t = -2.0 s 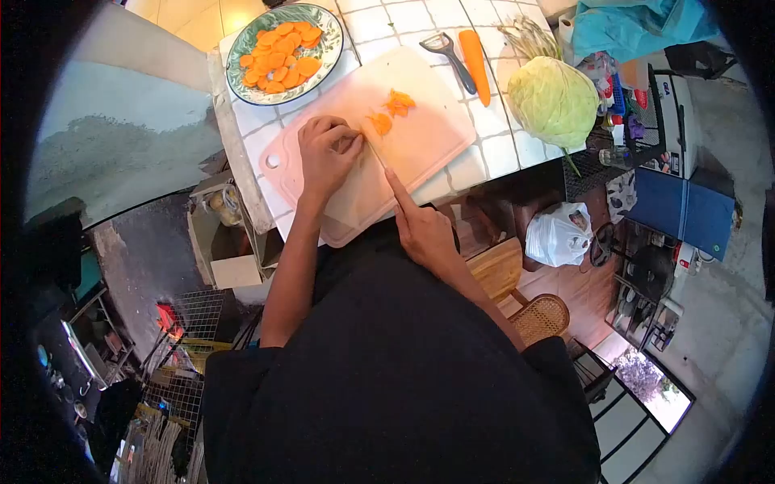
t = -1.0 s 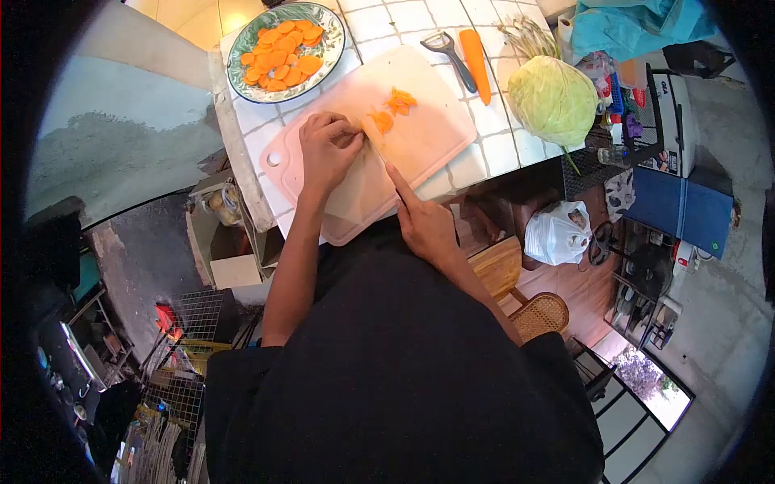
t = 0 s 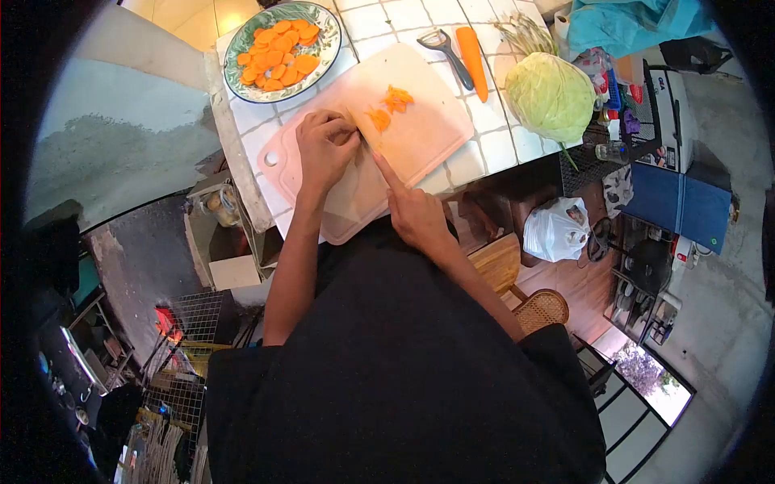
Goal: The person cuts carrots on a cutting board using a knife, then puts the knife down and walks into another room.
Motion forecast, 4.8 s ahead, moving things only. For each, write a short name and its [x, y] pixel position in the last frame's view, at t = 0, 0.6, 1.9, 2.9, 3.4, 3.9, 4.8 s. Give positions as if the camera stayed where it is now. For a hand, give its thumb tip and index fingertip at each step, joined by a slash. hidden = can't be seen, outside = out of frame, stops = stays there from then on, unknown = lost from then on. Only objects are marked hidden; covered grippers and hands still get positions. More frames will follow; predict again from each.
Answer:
black-handled kitchen knife: [372, 150] [380, 160] [377, 160] [407, 167] [424, 167] [460, 165] [444, 162]
left hand: [355, 135]/[352, 128] [356, 134]/[340, 119] [352, 131]/[341, 116] [371, 166]/[398, 139] [359, 130]/[364, 104] [385, 133]/[381, 114] [386, 127]/[382, 119]
right hand: [392, 195]/[382, 152] [396, 203]/[391, 161] [394, 205]/[389, 162] [419, 199]/[446, 150] [440, 204]/[465, 159] [463, 204]/[490, 173] [449, 203]/[474, 170]

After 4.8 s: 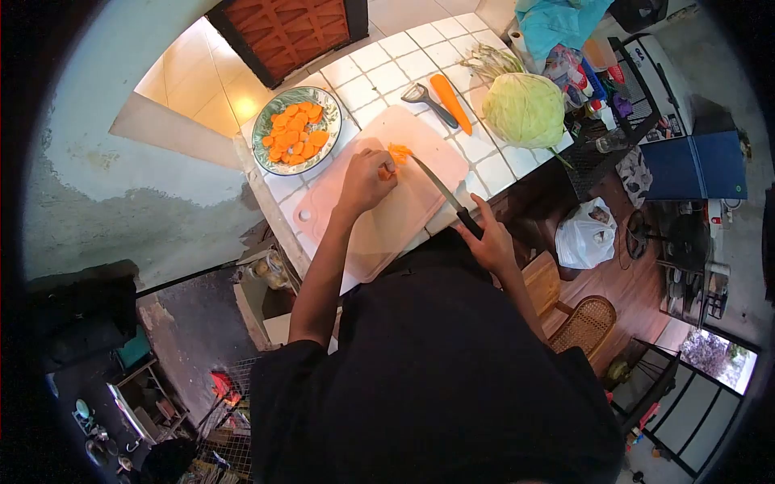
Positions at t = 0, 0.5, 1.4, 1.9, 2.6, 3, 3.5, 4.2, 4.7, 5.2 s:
black-handled kitchen knife: [447, 195] [428, 205] [414, 173] [405, 212] [409, 206] [419, 186] [397, 205] [397, 203] [395, 202] [403, 204]
carrot slice: [385, 173] [365, 183] [366, 200] [338, 194] [359, 196] [369, 184] stops
thin carrot strips: hidden [380, 171] [398, 152] stops
left hand: [392, 177]/[387, 171] [362, 186]/[356, 185] [370, 205]/[363, 196] [344, 199]/[332, 189] [361, 203]/[355, 192] [371, 190]/[362, 179] stops
right hand: [459, 228]/[474, 195] [448, 232]/[448, 221] [432, 193]/[442, 193] [430, 225]/[436, 221] [433, 224]/[438, 220] [436, 217]/[439, 209] [417, 221]/[422, 216] [415, 223]/[424, 223] [409, 217]/[421, 219] [418, 220]/[431, 223]

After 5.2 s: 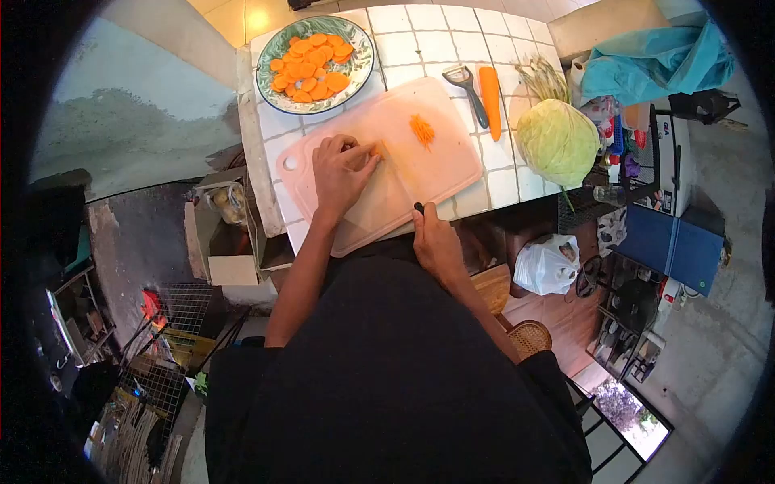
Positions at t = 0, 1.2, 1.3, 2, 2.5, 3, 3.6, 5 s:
right hand: [415, 211]/[426, 218] [415, 205]/[426, 211] [415, 202]/[425, 209] [401, 204]/[413, 208] [408, 212]/[420, 219] [405, 214]/[417, 221] [410, 214]/[422, 221] [404, 213]/[415, 219]

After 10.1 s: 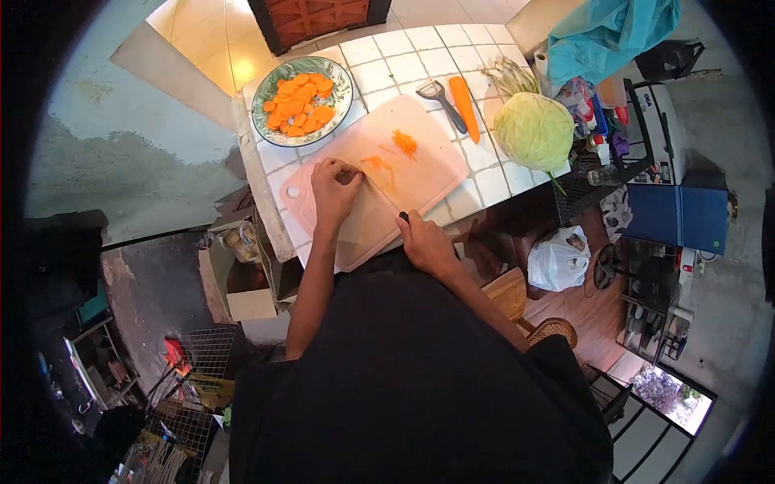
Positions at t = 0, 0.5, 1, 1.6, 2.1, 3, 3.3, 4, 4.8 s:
black-handled kitchen knife: [389, 200] [398, 198] [407, 197] [427, 205] [402, 199] [405, 179] [419, 171] [422, 163] [403, 199]
carrot slice: hidden hidden hidden hidden hidden hidden [313, 108] [368, 195] [365, 203]
left hand: [357, 176]/[354, 172] [357, 177]/[352, 175] [370, 181]/[368, 160] [407, 200]/[411, 169] [337, 155]/[325, 141] [321, 116]/[309, 110] [328, 113]/[314, 110] [373, 198]/[358, 189] [375, 208]/[357, 209]
right hand: [399, 221]/[412, 225] [408, 217]/[418, 221] [421, 216]/[434, 215] [441, 226]/[451, 224] [416, 214]/[426, 209] [423, 195]/[433, 197] [440, 189]/[447, 193] [453, 174]/[453, 174] [439, 204]/[409, 188]

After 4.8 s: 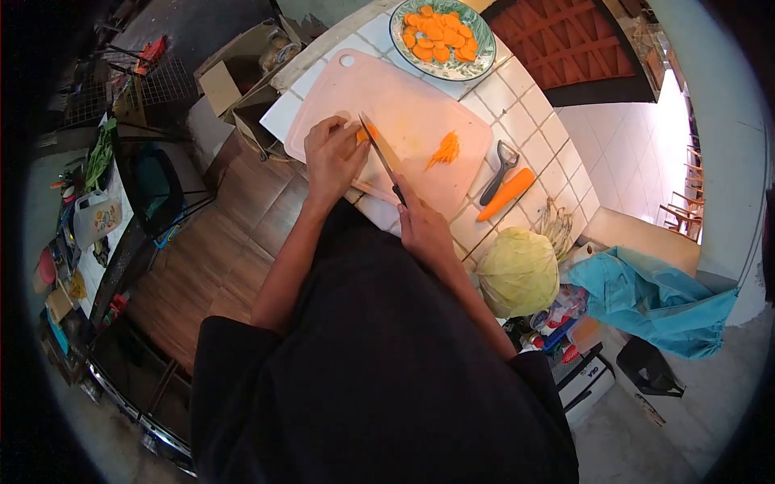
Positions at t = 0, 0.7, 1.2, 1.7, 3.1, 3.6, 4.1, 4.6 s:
black-handled kitchen knife: [387, 169] [384, 170] [376, 153] [393, 186] [413, 173] [399, 178] [429, 182] [434, 184]
left hand: [366, 146]/[357, 128] [365, 144]/[358, 126] [362, 144]/[358, 127] [366, 144]/[361, 127] [384, 142]/[367, 120] [373, 142]/[367, 121] stops
right hand: [400, 209]/[402, 171] [394, 216]/[393, 178] [389, 208]/[381, 162] [411, 235]/[405, 194] [416, 212]/[423, 174] [407, 217]/[408, 180] [426, 221]/[437, 184] [430, 221]/[440, 187]

